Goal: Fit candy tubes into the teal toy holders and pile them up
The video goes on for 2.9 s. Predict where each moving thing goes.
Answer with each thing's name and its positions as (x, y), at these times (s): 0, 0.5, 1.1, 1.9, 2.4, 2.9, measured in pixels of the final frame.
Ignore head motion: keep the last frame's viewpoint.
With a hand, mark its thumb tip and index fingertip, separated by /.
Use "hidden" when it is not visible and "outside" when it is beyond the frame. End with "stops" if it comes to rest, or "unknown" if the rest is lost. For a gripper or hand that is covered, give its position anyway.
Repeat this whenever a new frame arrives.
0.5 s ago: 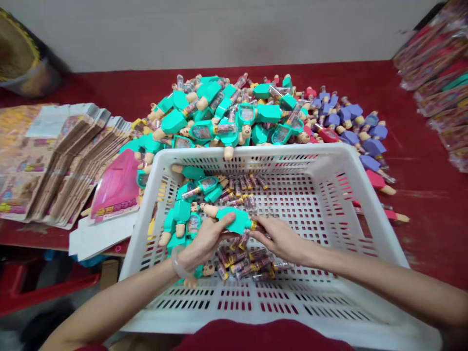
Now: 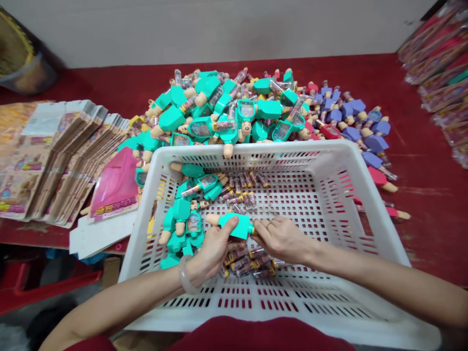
teal popsicle-shaped toy holder: (235, 225) (237, 224) (231, 215) hidden hidden hidden
clear candy tube with yellow cap: (258, 230) (259, 230) (252, 219) hidden hidden hidden
teal toy holder with candy tube: (208, 182) (208, 182) (208, 182) (202, 192) (182, 100) (186, 105)
clear candy tube with yellow cap: hidden hidden hidden (265, 181) (268, 196) (263, 222)
left hand: (238, 217)/(246, 226) (239, 216)/(245, 227) (236, 211)/(241, 220) (211, 198)/(196, 202) (198, 125)/(187, 129) unknown
right hand: (254, 236)/(255, 230) (255, 236)/(255, 230) (250, 229)/(255, 232) (269, 181)/(261, 178) (272, 198)/(267, 192) (257, 228)/(260, 224)

